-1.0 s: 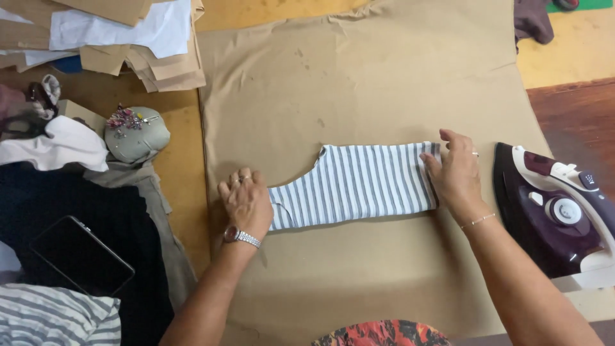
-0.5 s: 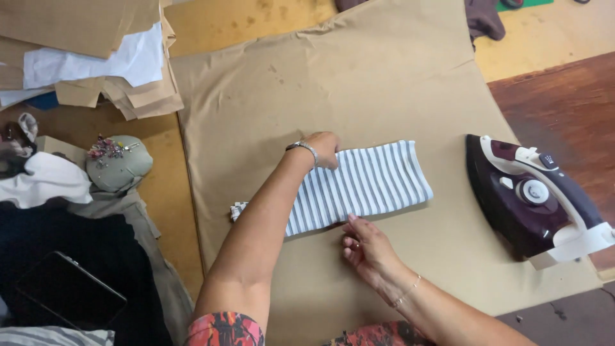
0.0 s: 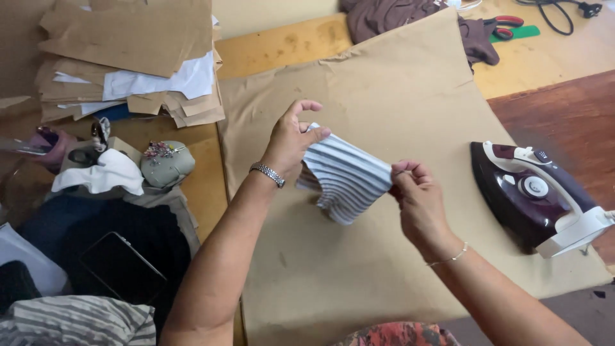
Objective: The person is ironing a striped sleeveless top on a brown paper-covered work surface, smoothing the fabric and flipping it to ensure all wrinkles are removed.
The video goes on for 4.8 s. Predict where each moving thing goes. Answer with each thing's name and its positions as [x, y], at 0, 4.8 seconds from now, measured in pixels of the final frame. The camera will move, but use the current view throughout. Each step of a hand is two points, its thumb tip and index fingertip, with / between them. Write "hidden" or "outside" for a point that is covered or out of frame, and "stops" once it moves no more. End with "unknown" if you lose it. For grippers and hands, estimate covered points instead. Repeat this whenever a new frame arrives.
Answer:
grey and white striped short-sleeved top: [82, 323] outside
left hand: [332, 133]/[322, 114] outside

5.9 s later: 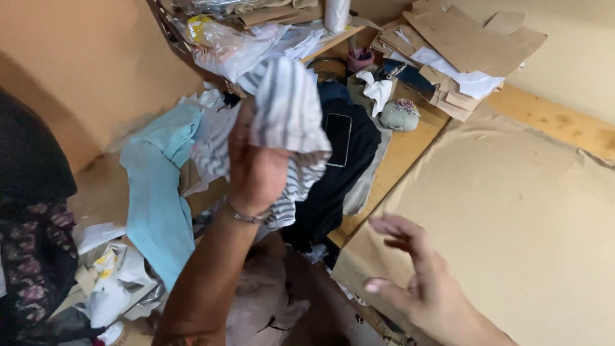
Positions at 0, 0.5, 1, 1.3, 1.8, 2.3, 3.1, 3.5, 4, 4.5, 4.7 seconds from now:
grey and white striped short-sleeved top: [279, 135] [522, 286] outside outside outside [555, 294] [591, 240] [537, 206] [537, 206] [540, 193] [589, 173]
left hand: [272, 126]/[271, 91] [335, 128]/[343, 103] outside outside outside/[475, 341] [445, 222]/[428, 210] [523, 167]/[522, 156] outside [442, 277]/[443, 270] [489, 274]/[482, 269] [527, 207]/[524, 213]
right hand: [370, 284]/[388, 223] outside unknown

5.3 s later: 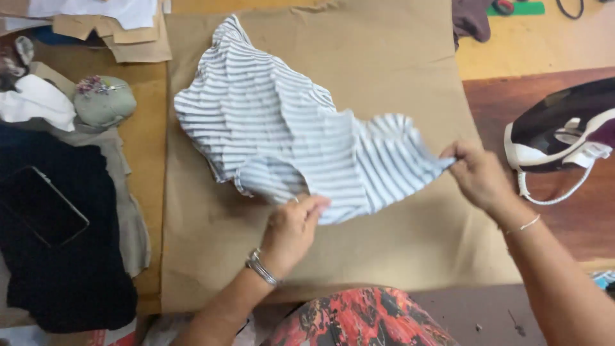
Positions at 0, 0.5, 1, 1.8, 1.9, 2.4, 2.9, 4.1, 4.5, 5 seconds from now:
grey and white striped short-sleeved top: [283, 130] [305, 145] [293, 129] [292, 120] [291, 117] [296, 121] [299, 118] [290, 122] [286, 125] [273, 118]
purple and white steam iron: [564, 130] [564, 130] [564, 130] [564, 130] [564, 130] [564, 130] [564, 130] [564, 130] [565, 138] [442, 216]
left hand: [319, 208]/[326, 203] [340, 254]/[336, 243] [361, 182]/[351, 158] [404, 153]/[401, 152] [405, 152]/[402, 152] [397, 146]/[396, 147] [414, 145]/[412, 140] [439, 204]/[422, 154] [419, 146]/[407, 147] [383, 130]/[387, 137]
right hand: [451, 165]/[446, 164] [395, 180]/[410, 192] [416, 191]/[414, 181] [401, 211]/[417, 189] [412, 206]/[423, 189] [446, 192]/[448, 191] [454, 199]/[450, 203] [546, 160]/[586, 163] [568, 142]/[574, 158] [434, 192]/[464, 201]

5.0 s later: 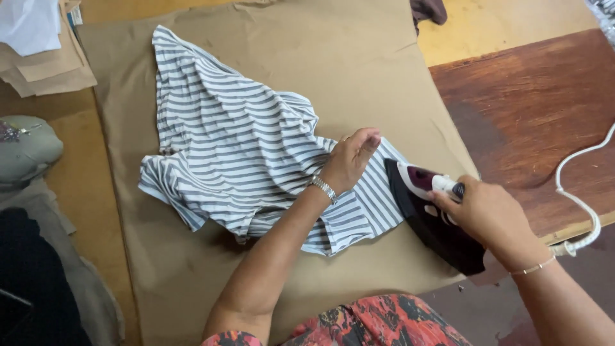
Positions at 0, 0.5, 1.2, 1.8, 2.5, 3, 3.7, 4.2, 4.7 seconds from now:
grey and white striped short-sleeved top: [250, 144] [250, 154] [275, 184] [275, 180] [276, 181] [277, 185] [266, 185] [266, 185] [257, 175]
purple and white steam iron: [437, 211] [404, 173] [439, 198] [428, 189] [408, 210] [382, 232] [374, 242] [379, 225] [356, 216]
left hand: [376, 141]/[375, 144] [346, 275]/[332, 257] [328, 268]/[335, 263] [367, 235]/[374, 240] [347, 266]/[332, 256] [337, 278]/[324, 286] [324, 306]/[315, 309] [348, 297]/[338, 298] [356, 276]/[352, 273]
right hand: [432, 194]/[461, 197] [386, 155]/[419, 155] [435, 204]/[444, 183] [418, 195]/[427, 169] [411, 228]/[383, 199] [385, 251]/[357, 223] [372, 263]/[365, 233] [364, 239]/[364, 207] [343, 222]/[345, 192]

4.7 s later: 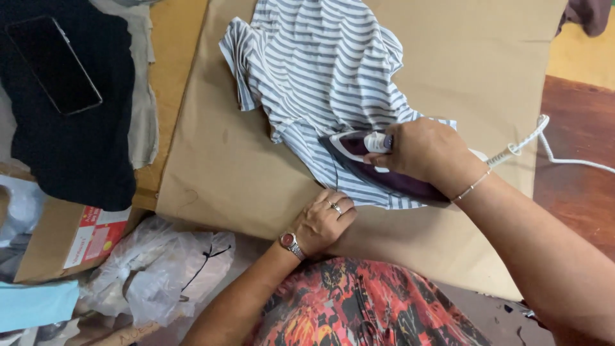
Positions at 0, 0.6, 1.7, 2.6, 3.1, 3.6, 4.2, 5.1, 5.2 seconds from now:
grey and white striped short-sleeved top: [317, 86] [323, 86] [323, 72] [327, 71] [321, 72] [286, 162] stops
purple and white steam iron: [386, 163] [453, 207] [448, 213] [503, 122] [538, 125] [538, 125] [518, 108] [446, 181] [435, 163]
left hand: [356, 216]/[354, 214] [346, 198]/[343, 201] [425, 126]/[424, 118] [335, 201]/[336, 177] [299, 134]/[302, 132] outside [370, 103]/[368, 99] [365, 85]/[342, 85] [363, 85]/[343, 89]
right hand: [371, 163]/[387, 141] [446, 198]/[481, 201] [447, 205]/[473, 208] [494, 98]/[546, 75] [416, 186]/[408, 168] [427, 186]/[409, 167] [506, 116]/[557, 93] [439, 187]/[470, 182] [427, 169]/[457, 162]

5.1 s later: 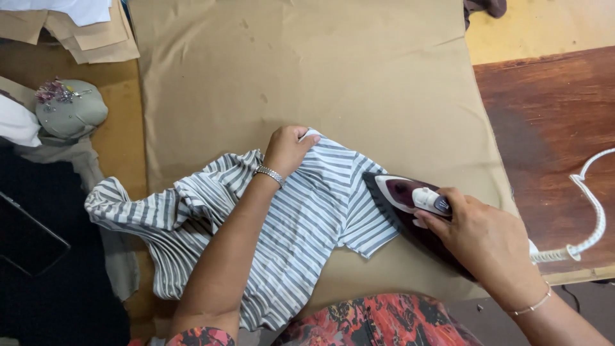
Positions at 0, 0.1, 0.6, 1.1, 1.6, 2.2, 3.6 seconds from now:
grey and white striped short-sleeved top: [274, 226] [272, 226] [267, 230] [250, 222] [242, 225] [237, 222] [232, 236]
purple and white steam iron: [423, 216] [405, 206] [343, 165] [378, 191] [418, 218] [406, 222] [372, 232]
left hand: [317, 137]/[295, 147] [316, 136]/[298, 147] [294, 141]/[291, 136] [332, 271]/[322, 243] [300, 250]/[303, 244] [293, 233]/[295, 229] [294, 269]/[302, 272]
right hand: [420, 218]/[447, 201] [402, 206]/[427, 188] [342, 163]/[362, 146] [362, 172]/[397, 160] [412, 204]/[439, 184] [418, 228]/[403, 194] [388, 245]/[388, 214]

